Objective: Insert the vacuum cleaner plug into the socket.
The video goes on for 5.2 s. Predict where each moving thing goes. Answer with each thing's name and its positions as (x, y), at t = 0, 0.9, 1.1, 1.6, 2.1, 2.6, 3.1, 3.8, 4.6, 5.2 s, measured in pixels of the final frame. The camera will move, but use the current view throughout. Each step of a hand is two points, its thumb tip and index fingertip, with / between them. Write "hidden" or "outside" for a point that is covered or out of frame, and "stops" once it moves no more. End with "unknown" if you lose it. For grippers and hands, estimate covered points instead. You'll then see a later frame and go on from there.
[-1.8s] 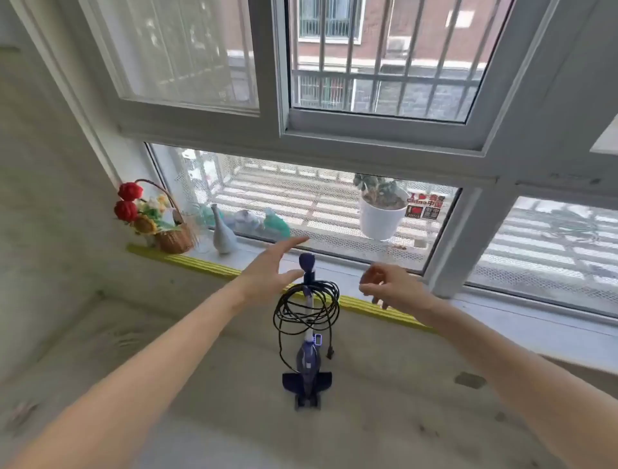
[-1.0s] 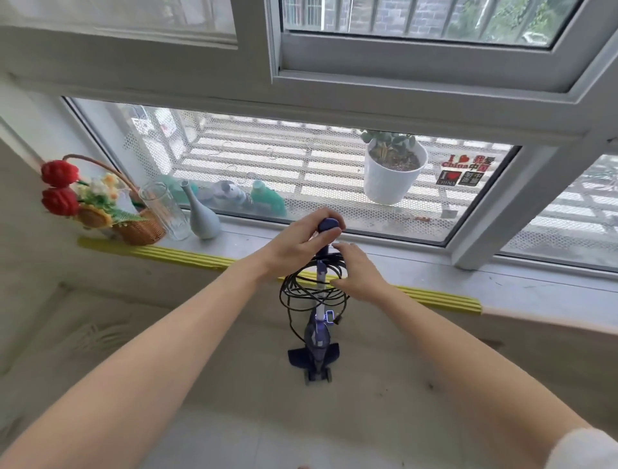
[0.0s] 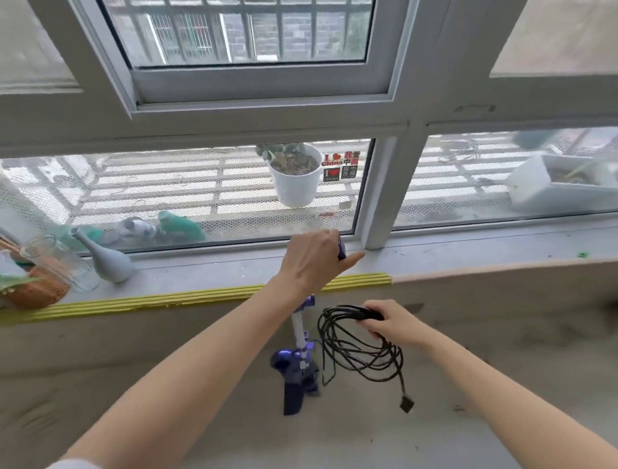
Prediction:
blue stick vacuum cleaner: (300, 356) (283, 378) stops
black power cord with plug: (360, 343) (445, 370) (435, 366) (437, 346) (387, 372) (407, 383) (409, 433) stops
left hand: (362, 247)/(332, 251) (462, 355)/(454, 352) (476, 339)/(467, 347) (491, 322)/(483, 339) (421, 355)/(424, 356) (424, 382)/(424, 380) (417, 411)/(410, 416) (419, 315)/(417, 317) (422, 316)/(422, 317) (414, 311)/(418, 314)
right hand: (359, 321)/(361, 325) (484, 359)/(477, 358) (508, 317)/(500, 322) (496, 362)/(495, 370) (539, 334)/(526, 349) (458, 333)/(457, 344) (429, 347)/(425, 352) (421, 329)/(419, 336) stops

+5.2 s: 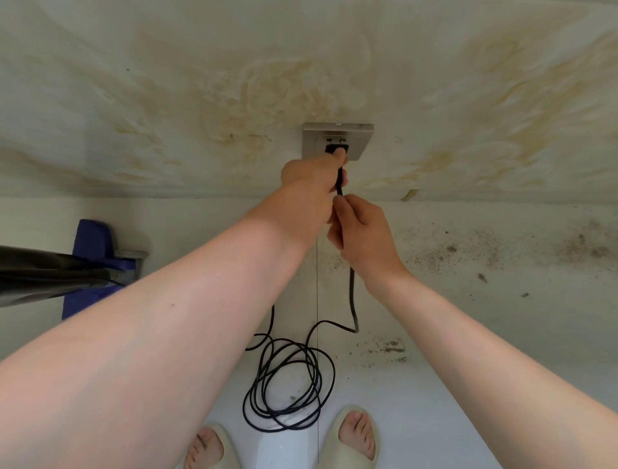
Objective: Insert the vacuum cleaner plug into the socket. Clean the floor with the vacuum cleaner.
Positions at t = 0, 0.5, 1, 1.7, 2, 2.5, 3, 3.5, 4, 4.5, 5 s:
left hand: (332, 150)/(341, 159) (341, 151)/(344, 160) (340, 147)/(337, 156) (195, 119)/(209, 155) unknown
right hand: (338, 197)/(334, 223) (339, 193)/(341, 221) (338, 187)/(336, 217) (368, 182)/(349, 205) unknown

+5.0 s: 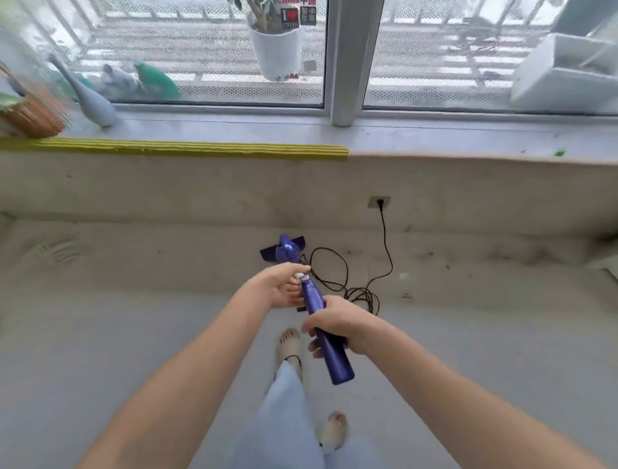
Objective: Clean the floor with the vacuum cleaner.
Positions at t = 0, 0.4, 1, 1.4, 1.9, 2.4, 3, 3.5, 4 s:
blue stick vacuum cleaner: (303, 278) (294, 307) (271, 296) (263, 290) (252, 269) (244, 272) (237, 261) (260, 267) (325, 301)
left hand: (313, 275)/(309, 287) (309, 321)/(310, 323) (297, 305)/(295, 314) (299, 306)/(293, 310) (275, 285)/(272, 290) (266, 297)/(261, 296) (262, 284)/(258, 283) (287, 293)/(286, 287) (354, 334)/(354, 328)
right hand: (306, 331)/(308, 317) (302, 372)/(308, 356) (267, 367)/(279, 351) (249, 368)/(259, 357) (226, 344)/(233, 334) (222, 350)/(232, 339) (212, 330)/(222, 319) (254, 340)/(260, 330) (322, 391)/(321, 375)

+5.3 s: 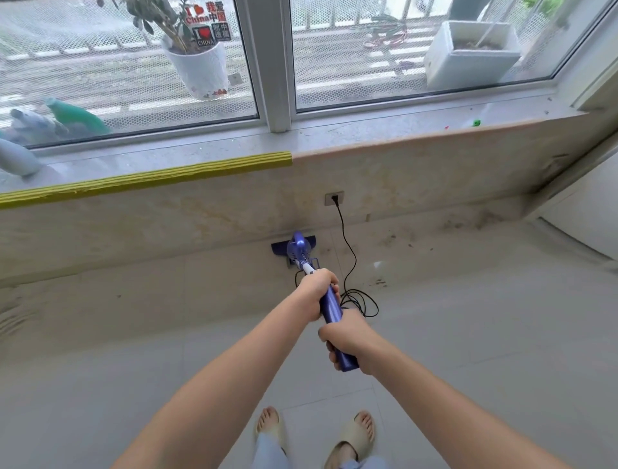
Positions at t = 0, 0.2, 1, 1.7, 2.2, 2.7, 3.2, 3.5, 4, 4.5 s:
blue stick vacuum cleaner: (307, 267) (306, 265) (357, 276) (374, 265) (376, 260) (373, 251) (364, 254) (334, 272) (283, 253) (273, 253)
left hand: (336, 286)/(334, 284) (335, 284)/(333, 282) (392, 299)/(389, 295) (405, 282)/(404, 279) (405, 279)/(400, 275) (400, 270)/(396, 266) (399, 260)/(393, 261) (369, 278)/(361, 278) (312, 271)/(304, 267) (306, 269)/(299, 265)
right hand: (325, 337)/(325, 326) (322, 334)/(322, 323) (387, 350)/(386, 339) (407, 330)/(405, 323) (407, 325)/(406, 319) (404, 317)/(401, 310) (401, 317)/(399, 310) (372, 337)/(370, 327) (295, 322)/(294, 311) (288, 319)/(286, 310)

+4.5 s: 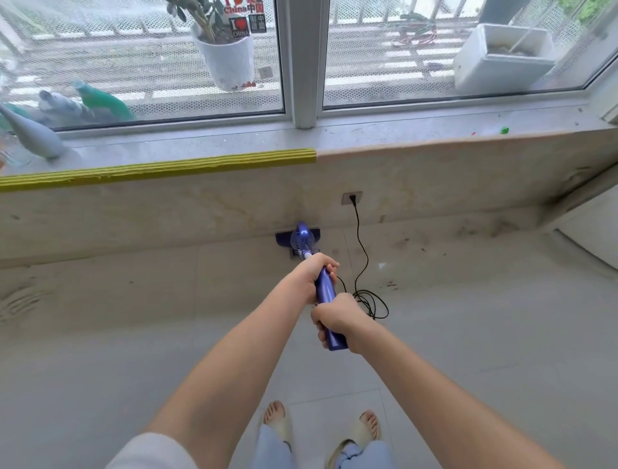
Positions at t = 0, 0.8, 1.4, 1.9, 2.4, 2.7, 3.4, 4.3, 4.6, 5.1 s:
blue stick vacuum cleaner: (307, 253) (253, 265) (239, 268) (258, 266) (213, 253) (122, 273) (104, 246) (110, 258) (120, 256) (145, 272)
left hand: (338, 271)/(332, 267) (281, 280)/(271, 276) (264, 284)/(254, 281) (277, 286)/(267, 284) (245, 273)/(236, 270) (165, 295)/(154, 291) (152, 266)/(137, 261) (153, 281)/(141, 275) (155, 280)/(144, 275) (188, 293)/(175, 287)
right hand: (322, 321)/(317, 311) (258, 336)/(254, 329) (236, 340)/(234, 332) (250, 344)/(254, 331) (215, 329)/(215, 320) (109, 354)/(111, 345) (105, 310)/(101, 306) (99, 333)/(101, 324) (111, 329)/(117, 321) (144, 346)/(151, 336)

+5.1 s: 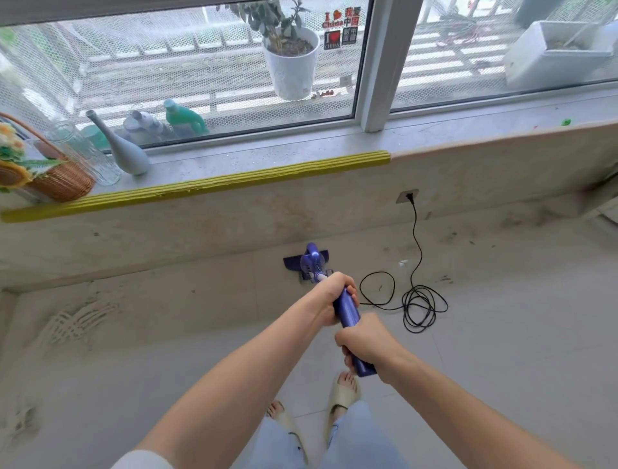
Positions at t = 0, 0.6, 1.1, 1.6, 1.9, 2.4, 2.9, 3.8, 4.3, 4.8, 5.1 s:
blue stick vacuum cleaner: (319, 275) (330, 258) (328, 258) (330, 257) (329, 251) (291, 259) (255, 269) (207, 278) (216, 268) (176, 287) (160, 281)
left hand: (355, 292)/(349, 286) (361, 275)/(355, 268) (352, 279)/(349, 275) (352, 280)/(350, 276) (343, 275)/(342, 270) (305, 279)/(306, 272) (277, 289)/(274, 284) (242, 296)/(234, 292) (253, 285)/(247, 281) (214, 303)/(205, 299) (187, 304)/(179, 299)
right hand: (342, 342)/(341, 333) (353, 320)/(353, 313) (346, 327)/(345, 317) (345, 326)/(345, 315) (337, 320)/(334, 310) (294, 329)/(291, 319) (258, 341)/(259, 332) (208, 351)/(208, 345) (226, 336)/(229, 329) (181, 361)/(183, 354) (145, 361)/(154, 348)

